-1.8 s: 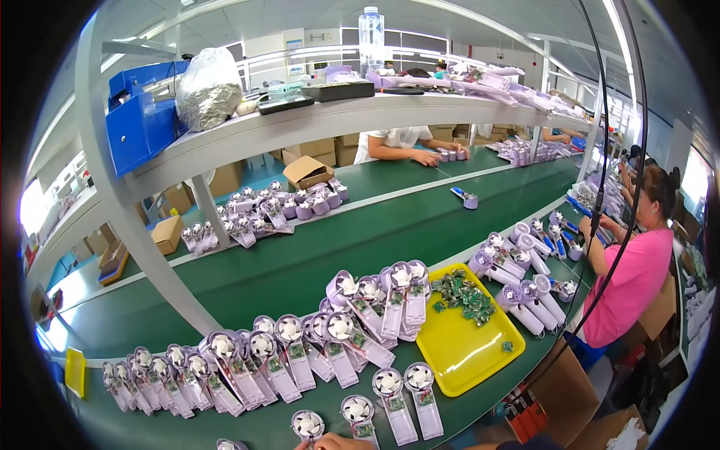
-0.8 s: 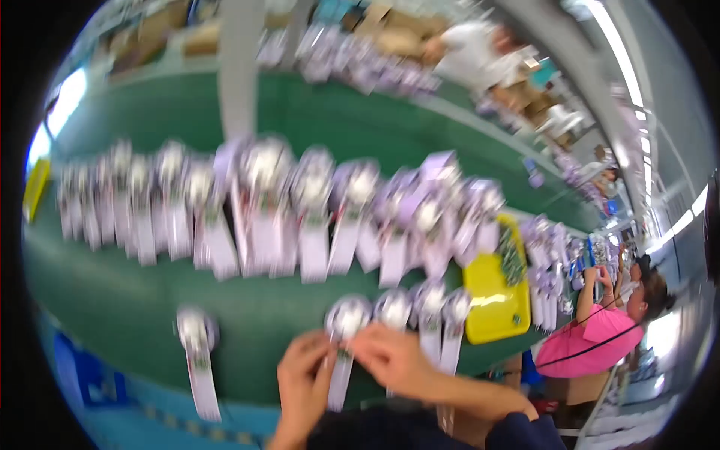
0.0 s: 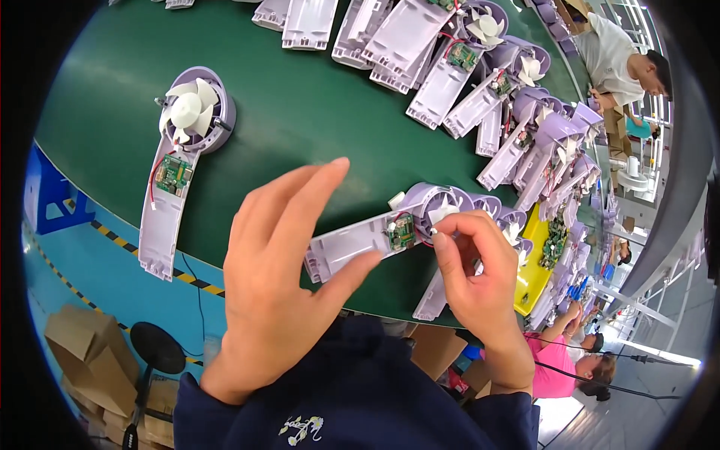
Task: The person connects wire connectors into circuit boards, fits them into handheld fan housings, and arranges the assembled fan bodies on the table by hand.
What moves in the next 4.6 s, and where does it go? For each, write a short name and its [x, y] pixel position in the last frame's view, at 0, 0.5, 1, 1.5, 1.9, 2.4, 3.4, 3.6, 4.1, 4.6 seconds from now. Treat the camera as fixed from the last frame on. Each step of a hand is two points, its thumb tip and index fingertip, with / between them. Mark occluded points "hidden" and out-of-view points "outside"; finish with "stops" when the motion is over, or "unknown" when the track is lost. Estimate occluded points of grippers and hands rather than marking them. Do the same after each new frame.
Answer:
lilac handheld fan body: [399, 231] [398, 225] [401, 210] [407, 201] [409, 202] [413, 202] [417, 202] [418, 204] [413, 202] [409, 203]
left hand: [353, 253]/[350, 172] [364, 244]/[392, 197] [358, 231]/[308, 142] [411, 218]/[378, 157] [413, 221]/[386, 164] [415, 221]/[384, 160] [416, 219]/[390, 161] [416, 221]/[389, 162] [416, 220]/[388, 163] [410, 220]/[392, 168]
right hand: [434, 238]/[439, 230] [430, 225]/[428, 214] [442, 216]/[441, 205] [444, 208]/[447, 200] [443, 208]/[448, 201] [444, 209]/[449, 201] [442, 199]/[453, 195] [440, 202]/[453, 199] [437, 202]/[452, 202] [440, 197]/[437, 164]

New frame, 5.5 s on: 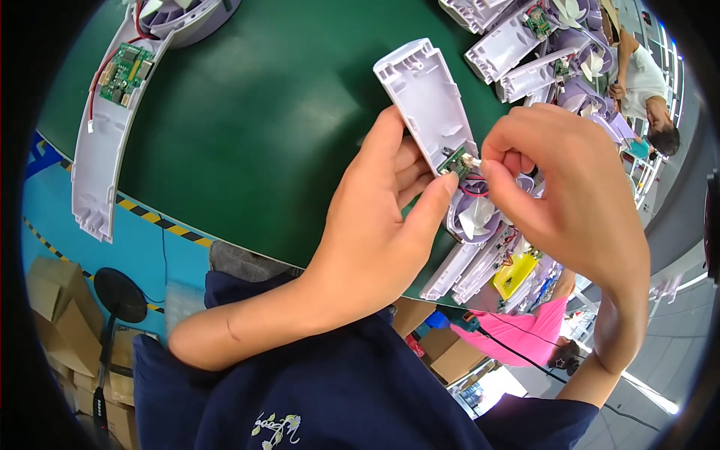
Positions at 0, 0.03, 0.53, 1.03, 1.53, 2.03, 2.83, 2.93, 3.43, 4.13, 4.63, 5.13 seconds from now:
lilac handheld fan body: [452, 161] [453, 161] [456, 161] [442, 168] [389, 242] [378, 242] [446, 242] stops
lilac handheld fan body: [126, 74] [126, 74] [126, 74] [126, 74] [126, 74] [126, 74] [126, 74] [126, 74] [223, 121] [352, 158] [342, 147] [335, 133]
left hand: [457, 179]/[438, 105] [457, 179]/[439, 106] [454, 185]/[443, 118] [454, 182]/[431, 120] [365, 259]/[363, 213] [372, 259]/[363, 248] [400, 199]/[379, 175] [255, 136]/[215, 78] [244, 138]/[225, 69] [340, 171]/[342, 152] [327, 150]/[331, 140] [334, 131]/[325, 135]
right hand: [502, 166]/[511, 161] [502, 166]/[511, 162] [489, 168]/[499, 164] [512, 166]/[516, 143] [381, 280]/[377, 265] [371, 266]/[358, 254] [486, 272]/[482, 237] [464, 242]/[468, 193] [240, 74]/[242, 53] [377, 188]/[389, 172] [359, 179]/[378, 160] [348, 165]/[370, 161]

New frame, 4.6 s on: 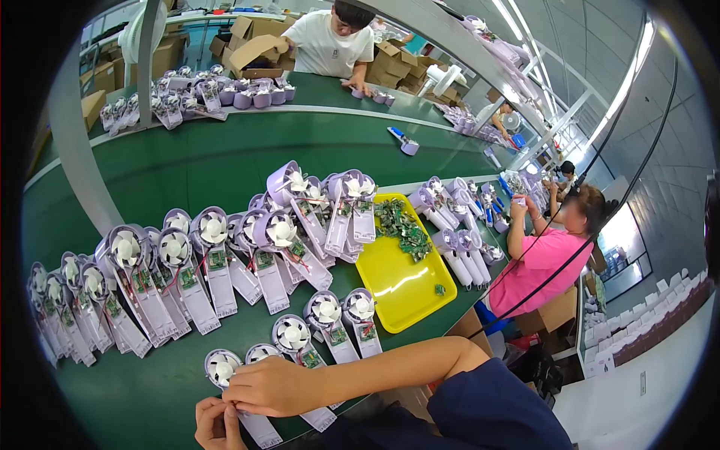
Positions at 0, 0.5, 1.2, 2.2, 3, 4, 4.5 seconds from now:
lilac handheld fan body: [240, 398] [234, 398] [231, 405] [234, 393] [250, 385] stops
left hand: [232, 409]/[229, 404] [222, 404]/[225, 406] [235, 410]/[219, 393] [236, 398]/[224, 381] [263, 398]/[251, 379] [276, 395]/[254, 375] [270, 394]/[253, 374]
right hand: [243, 410]/[236, 400] [238, 408]/[238, 401] [234, 398]/[233, 393] [247, 377]/[236, 379] [264, 377]/[270, 372] [270, 379]/[271, 376] [269, 376]/[259, 376]

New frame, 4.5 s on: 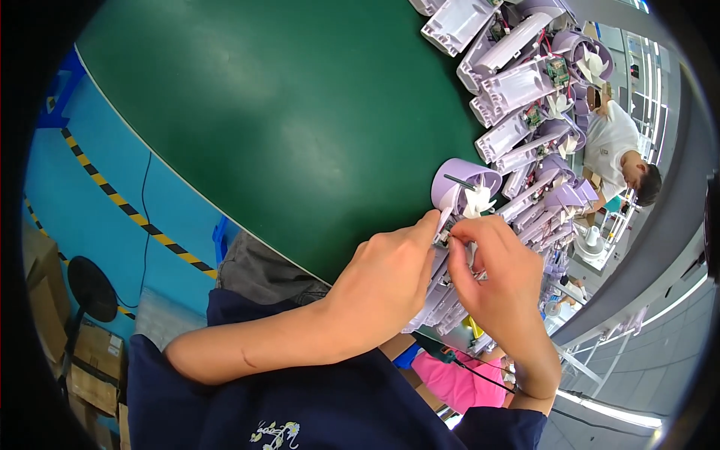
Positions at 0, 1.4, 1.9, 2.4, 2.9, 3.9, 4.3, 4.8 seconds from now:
lilac handheld fan body: [446, 231] [399, 193] [416, 209] [437, 223] [437, 229] [442, 232] stops
left hand: [427, 252]/[435, 216] [365, 213]/[380, 172] [368, 228]/[399, 180] [424, 219]/[431, 198] [421, 235]/[425, 195] [428, 254]/[440, 226] [432, 247]/[440, 235] [416, 289]/[427, 214]
right hand: [456, 246]/[460, 238] [381, 216]/[391, 212] [411, 223]/[415, 201] [437, 224]/[449, 209] [443, 224]/[450, 214] [456, 250]/[464, 245] [458, 248]/[465, 238] [460, 237]/[463, 226]

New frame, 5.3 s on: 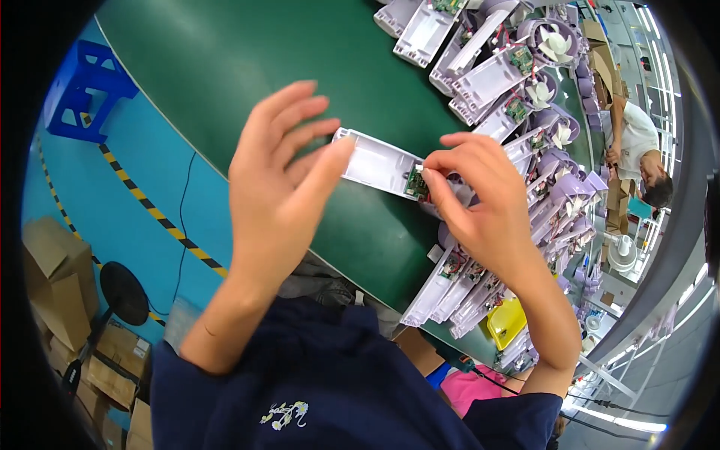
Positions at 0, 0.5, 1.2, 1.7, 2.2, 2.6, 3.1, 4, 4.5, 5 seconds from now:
lilac handheld fan body: [414, 182] [417, 182] [428, 186] [432, 186] [433, 187] [434, 189] [433, 192] [431, 201] [403, 198] [368, 264]
left hand: [340, 141]/[316, 92] [422, 198]/[408, 144] [429, 196]/[417, 144] [430, 199]/[421, 148] unknown
right hand: [433, 176]/[435, 166] [435, 167]/[436, 162] [450, 185]/[461, 186] [449, 184]/[458, 183] [448, 181]/[456, 178] [447, 195]/[452, 186] [451, 188]/[453, 182] [443, 191]/[450, 190] [466, 188]/[468, 168] [442, 328]/[442, 317]

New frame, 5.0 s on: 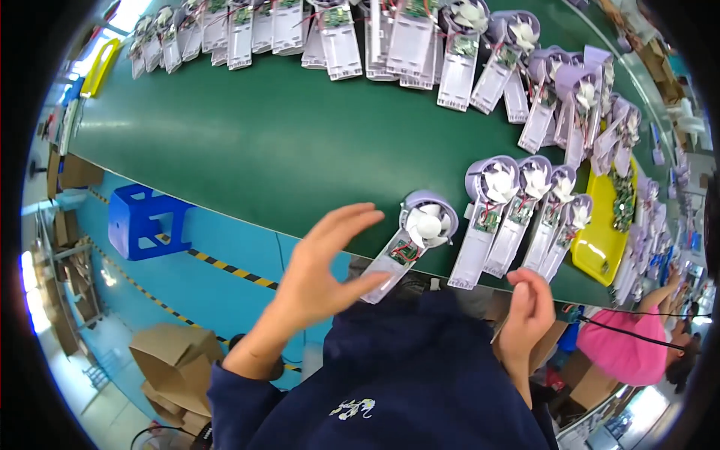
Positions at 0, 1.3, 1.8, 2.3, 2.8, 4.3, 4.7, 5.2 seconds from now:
lilac handheld fan body: [485, 219] [485, 219] [465, 218] [453, 207] [439, 201] [569, 16] [538, 36] [580, 28]
lilac handheld fan body: [406, 249] [406, 249] [430, 169] [420, 159] [415, 150] outside [516, 12] [562, 9]
pair of lilac fan bodies: [557, 227] [557, 227] [544, 216] [538, 203] [527, 205] [626, 45] [567, 47] [603, 48]
left hand: [376, 265]/[376, 213] [479, 211]/[473, 143] [477, 205]/[488, 154] [466, 195]/[463, 143] [457, 189]/[452, 141] [583, 12]/outside [555, 30]/outside outside
right hand: [516, 284]/[513, 273] [537, 220]/[593, 202] [521, 211]/[550, 159] [509, 201]/[549, 154] [508, 192]/[533, 147] [601, 18]/[615, 10] [552, 20]/[574, 26] [612, 7]/[610, 9]

